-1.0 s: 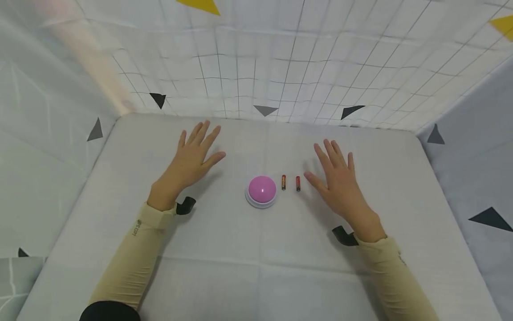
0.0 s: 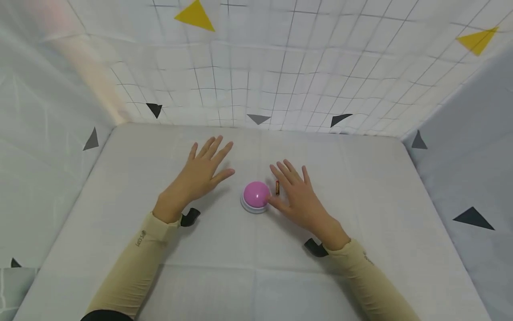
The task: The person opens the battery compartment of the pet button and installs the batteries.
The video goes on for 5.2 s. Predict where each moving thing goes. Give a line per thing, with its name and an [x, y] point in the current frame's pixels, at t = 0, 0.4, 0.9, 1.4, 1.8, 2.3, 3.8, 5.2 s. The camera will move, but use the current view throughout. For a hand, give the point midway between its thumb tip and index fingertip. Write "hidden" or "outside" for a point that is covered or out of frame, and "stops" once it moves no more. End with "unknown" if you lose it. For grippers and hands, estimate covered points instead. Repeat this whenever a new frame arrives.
right hand: [274, 183] [263, 194] [261, 197] [260, 198] [260, 202] [262, 205] [265, 200] [271, 195]

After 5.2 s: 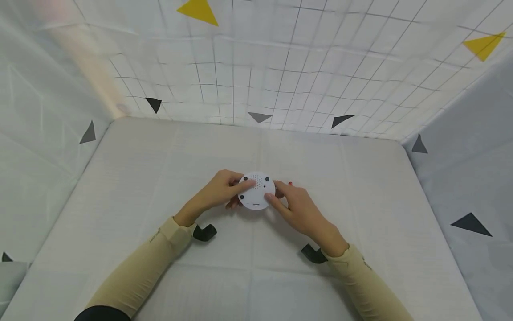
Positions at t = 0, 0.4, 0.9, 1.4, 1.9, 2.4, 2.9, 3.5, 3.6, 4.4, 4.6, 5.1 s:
right hand: [271, 195] [271, 192] [272, 190] [265, 202] stops

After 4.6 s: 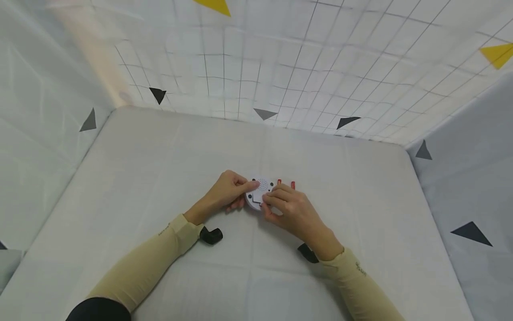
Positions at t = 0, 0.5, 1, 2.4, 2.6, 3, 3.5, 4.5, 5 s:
white battery cover: [260, 199] [260, 199] [259, 199] [259, 203] [260, 203] [264, 201] [282, 189] [314, 175] [319, 178]
right hand: [269, 203] [268, 205] [268, 205] [266, 207] [266, 207] [270, 204] [289, 193] [321, 178] [326, 180]

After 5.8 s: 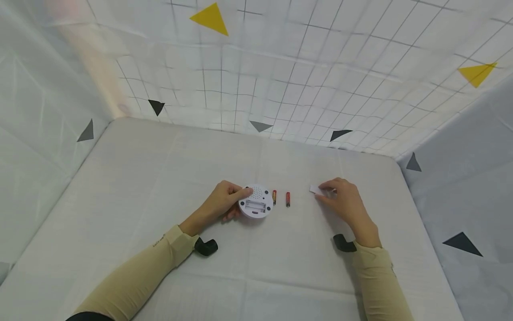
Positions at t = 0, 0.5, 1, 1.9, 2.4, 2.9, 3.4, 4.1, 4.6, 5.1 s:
red and black battery: [288, 199] [288, 199] [288, 200] [290, 199] [292, 197] [287, 196] [279, 199] [266, 207] [262, 204] [258, 203]
right hand: [324, 193] [310, 194] [292, 204] [297, 204] [301, 200] [294, 198] [286, 201] [272, 209] [275, 203] [274, 207]

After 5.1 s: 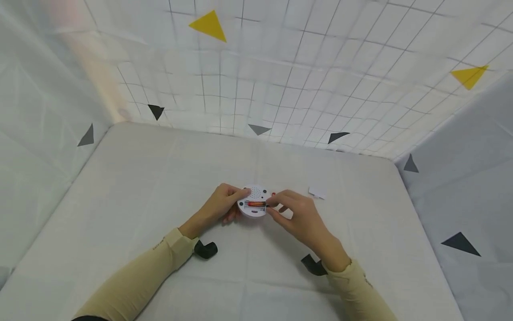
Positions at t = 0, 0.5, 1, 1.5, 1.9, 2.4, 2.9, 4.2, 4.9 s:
red and black battery: [273, 194] [273, 194] [273, 194] [273, 194] [273, 194] [273, 194] [273, 194] [275, 208] [286, 199]
right hand: [273, 209] [271, 213] [270, 214] [268, 217] [267, 216] [273, 206] [280, 198] [282, 208] [289, 201]

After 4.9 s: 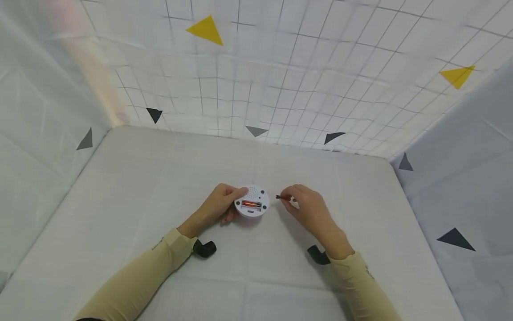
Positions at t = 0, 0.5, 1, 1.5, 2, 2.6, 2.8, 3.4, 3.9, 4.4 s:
red and black battery: [283, 197] [273, 202] [264, 205] [256, 210] [250, 213] [250, 210] [251, 210] [251, 212] hidden hidden
right hand: [287, 200] [277, 204] [267, 208] [260, 213] [253, 215] [253, 214] [254, 214] [250, 215] stops

